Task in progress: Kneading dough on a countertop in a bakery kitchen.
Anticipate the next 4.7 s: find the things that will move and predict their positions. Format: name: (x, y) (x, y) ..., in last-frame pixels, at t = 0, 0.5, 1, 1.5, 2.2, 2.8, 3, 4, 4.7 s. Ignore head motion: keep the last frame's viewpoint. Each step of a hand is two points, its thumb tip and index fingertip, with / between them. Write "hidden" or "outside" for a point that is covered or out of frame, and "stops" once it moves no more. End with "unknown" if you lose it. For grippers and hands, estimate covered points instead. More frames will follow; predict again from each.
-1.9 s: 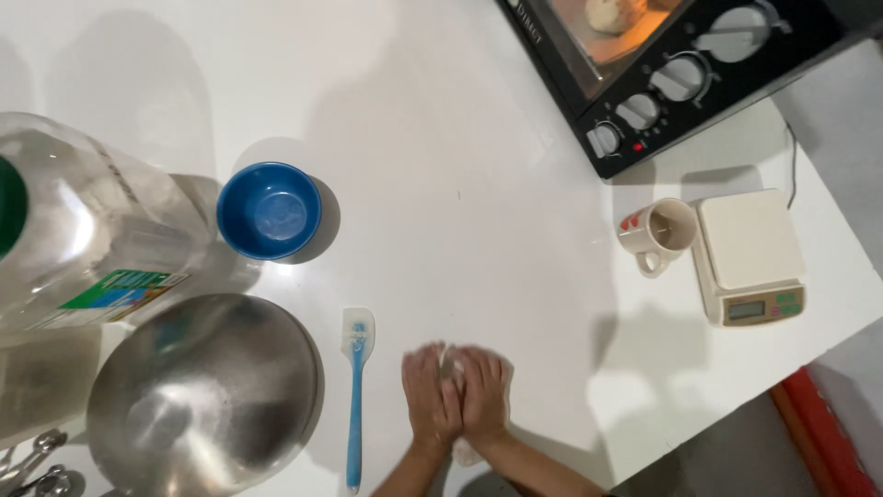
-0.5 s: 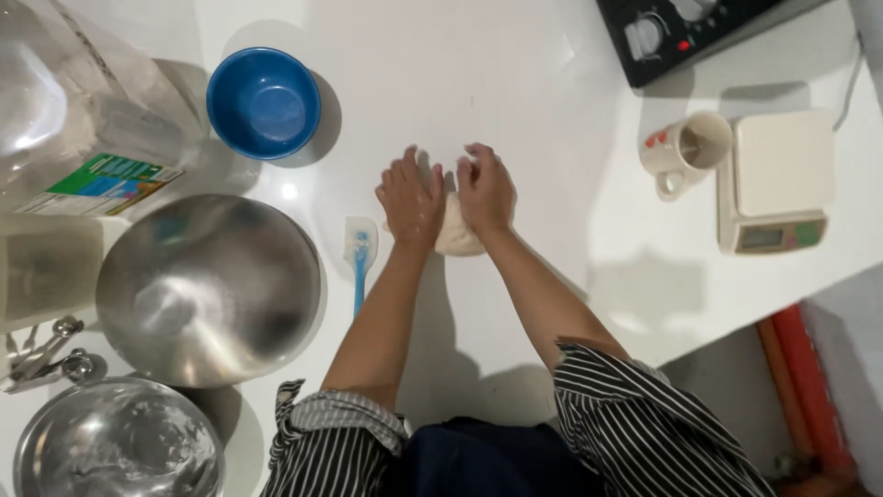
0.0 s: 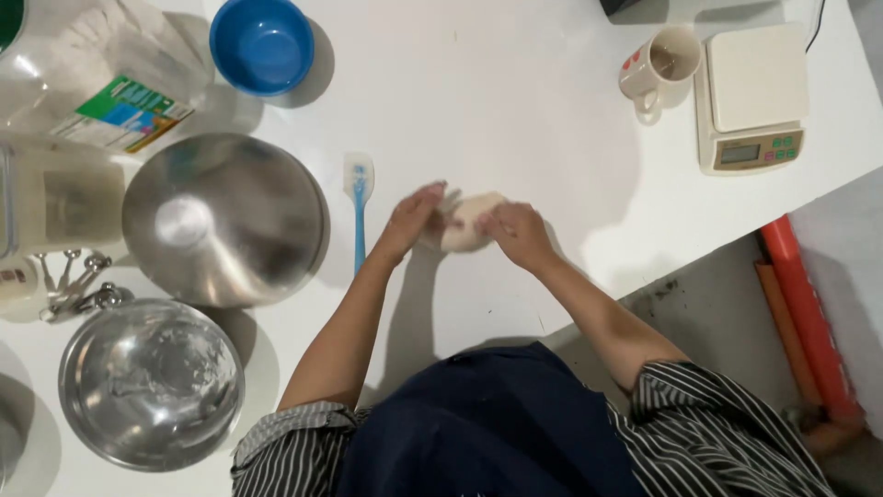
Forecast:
pale lump of dough: (466, 224) (480, 251) (563, 184) (489, 281) (483, 242) (488, 235) (485, 237) (460, 266) (473, 254)
blue-handled spatula: (360, 213) (360, 213) (360, 213) (360, 213) (360, 213) (360, 213) (360, 213) (360, 213) (355, 233)
left hand: (437, 190)/(445, 185) (461, 233)/(460, 244) (373, 287)/(386, 274) (312, 325)/(319, 316) (241, 348)/(234, 327) (171, 354)/(177, 343) (187, 345)/(197, 337) (394, 371)/(397, 335) (375, 303)/(376, 281)
right hand: (484, 214)/(479, 215) (493, 225)/(487, 224) (546, 217)/(580, 186) (492, 269)/(483, 249) (483, 251)/(483, 232) (478, 250)/(493, 236) (480, 242)/(495, 236) (428, 276)/(404, 282) (442, 258)/(454, 213)

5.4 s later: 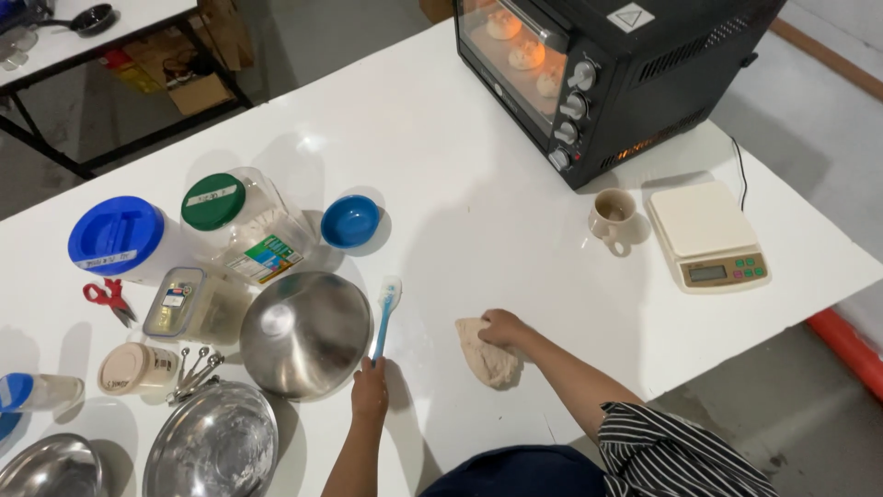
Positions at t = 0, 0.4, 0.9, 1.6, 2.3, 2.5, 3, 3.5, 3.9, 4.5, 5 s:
pale lump of dough: (488, 352) (476, 352) (476, 328) (468, 287) (466, 333) (479, 344) (471, 325) (476, 286) (492, 316) (486, 320) (466, 301)
blue-handled spatula: (384, 326) (360, 317) stops
left hand: (378, 379)/(379, 357) (446, 322)/(441, 314) (472, 326)/(467, 312) (456, 324)/(452, 297) (445, 340)/(448, 331) (469, 357)/(473, 348) (458, 342)/(457, 331) (462, 333)/(465, 305) (432, 321)/(434, 304) (437, 345)/(428, 323) (434, 340)/(422, 315)
right hand: (483, 334)/(482, 318) (495, 357)/(479, 335) (494, 303)/(483, 313) (482, 270)/(480, 261) (459, 311)/(474, 313) (445, 320)/(447, 316) (447, 305)/(444, 285) (444, 233)/(451, 216) (466, 276)/(492, 299) (431, 321)/(424, 293) (439, 231)/(436, 230)

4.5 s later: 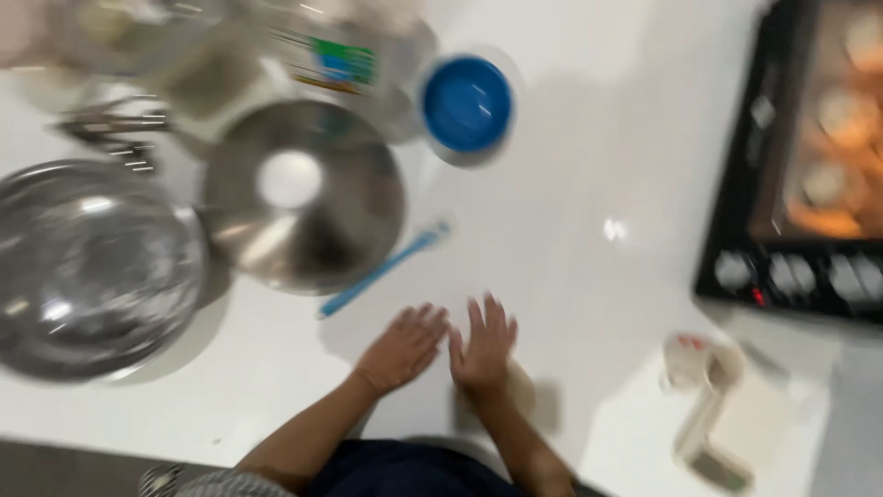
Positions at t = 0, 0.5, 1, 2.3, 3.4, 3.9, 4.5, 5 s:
pale lump of dough: (505, 388) (500, 345) (472, 360) (469, 382) (490, 363) stops
green jar lid with tape label: outside outside outside outside outside outside (195, 223) (123, 188)
left hand: (435, 353)/(444, 322) (438, 349)/(448, 313) (465, 366)/(476, 348) (352, 46)/outside (379, 2)/outside outside (160, 233)/(188, 196) (119, 208)/(159, 159)
right hand: (454, 333)/(472, 302) (545, 255)/(535, 236) (475, 374)/(482, 352) (481, 382)/(488, 359) (448, 39)/outside outside (401, 61)/(409, 62) (383, 22)/(389, 27)

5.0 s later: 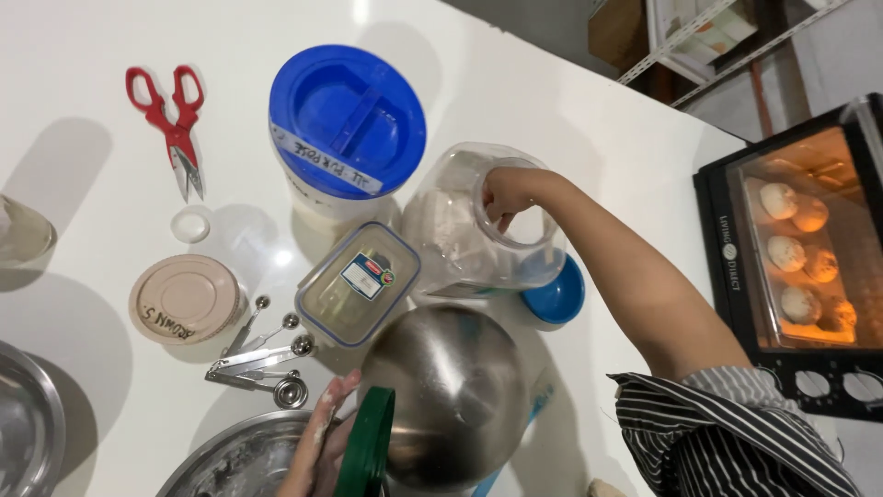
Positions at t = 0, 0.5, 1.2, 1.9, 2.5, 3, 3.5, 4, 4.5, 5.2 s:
pale lump of dough: (603, 490) (603, 490) (603, 490) (603, 490) (603, 490) (603, 490) (594, 483) (606, 491) (569, 482) (564, 454)
green jar lid with tape label: (366, 445) (504, 195) (462, 165) stops
left hand: (340, 462)/(337, 389) (529, 243)/(520, 139) (562, 440)/(549, 374) outside outside outside outside/(539, 492) (580, 451)/(563, 448) (550, 441)/(543, 421) (548, 403)/(528, 420)
right hand: (481, 217)/(478, 217) (668, 363)/(649, 350) (666, 463)/(666, 453) (668, 465)/(667, 451) (675, 486)/(675, 478) (653, 452)/(654, 431) (571, 476)/(581, 441) outside/(582, 471) (560, 454)/(555, 442) (566, 399)/(549, 422)

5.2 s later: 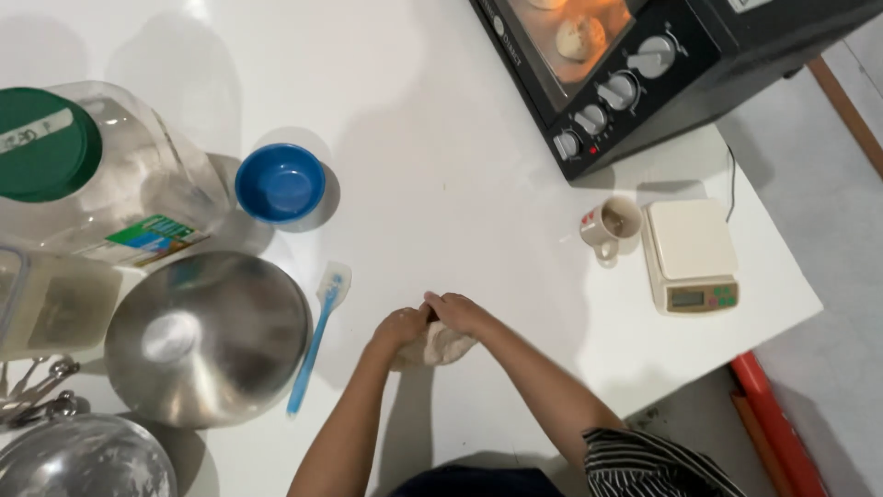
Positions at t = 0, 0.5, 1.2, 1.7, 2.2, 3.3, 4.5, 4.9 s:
pale lump of dough: (435, 345) (429, 413) (438, 373) (435, 374) (437, 357) (435, 376) (430, 379) (417, 351)
left hand: (422, 302)/(421, 324) (439, 383)/(431, 361) (429, 328)/(428, 329) (427, 334)/(417, 321) (426, 304)/(413, 297) (420, 339)/(410, 331) (432, 367)/(426, 351) (421, 290)/(412, 279)
right hand: (428, 292)/(430, 319) (444, 371)/(444, 364) (441, 331)/(442, 335) (438, 334)/(439, 334) (439, 322)/(441, 330) (432, 344)/(438, 349) (437, 370)/(446, 377) (432, 298)/(442, 307)

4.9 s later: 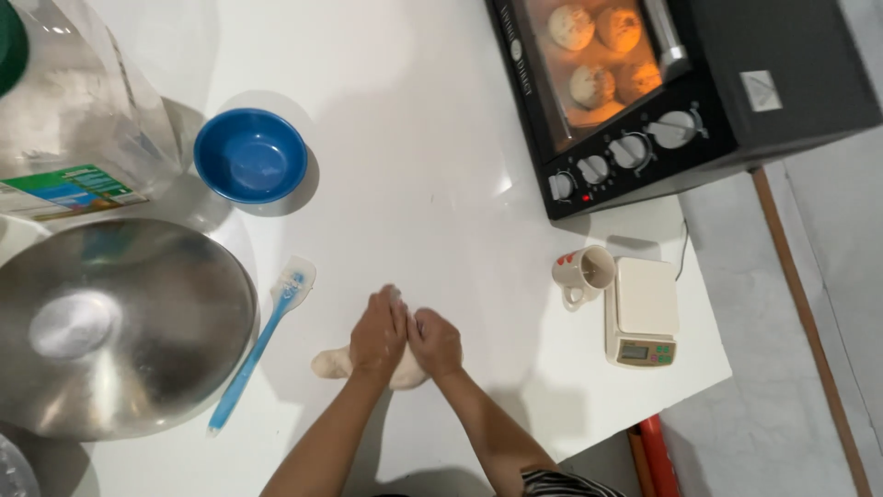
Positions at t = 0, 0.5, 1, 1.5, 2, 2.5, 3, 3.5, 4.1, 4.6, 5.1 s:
pale lump of dough: (379, 366) (380, 406) (382, 369) (389, 359) (387, 420) (392, 371) (386, 414) (382, 371) (414, 424) (422, 334) (427, 383)
left hand: (401, 303)/(392, 287) (382, 367)/(369, 346) (363, 320)/(356, 310) (375, 321)/(372, 323) (384, 428)/(379, 401) (400, 326)/(379, 290) (355, 403)/(351, 370) (362, 321)/(339, 294) (410, 416)/(408, 378) (412, 307)/(390, 273) (403, 417)/(403, 401)
right hand: (408, 312)/(416, 322) (394, 375)/(400, 381) (388, 326)/(389, 308) (408, 340)/(401, 329) (389, 421)/(395, 383) (407, 323)/(423, 289) (369, 406)/(377, 365) (373, 315)/(393, 274) (431, 401)/(436, 366) (422, 276)/(440, 247) (399, 382)/(394, 364)

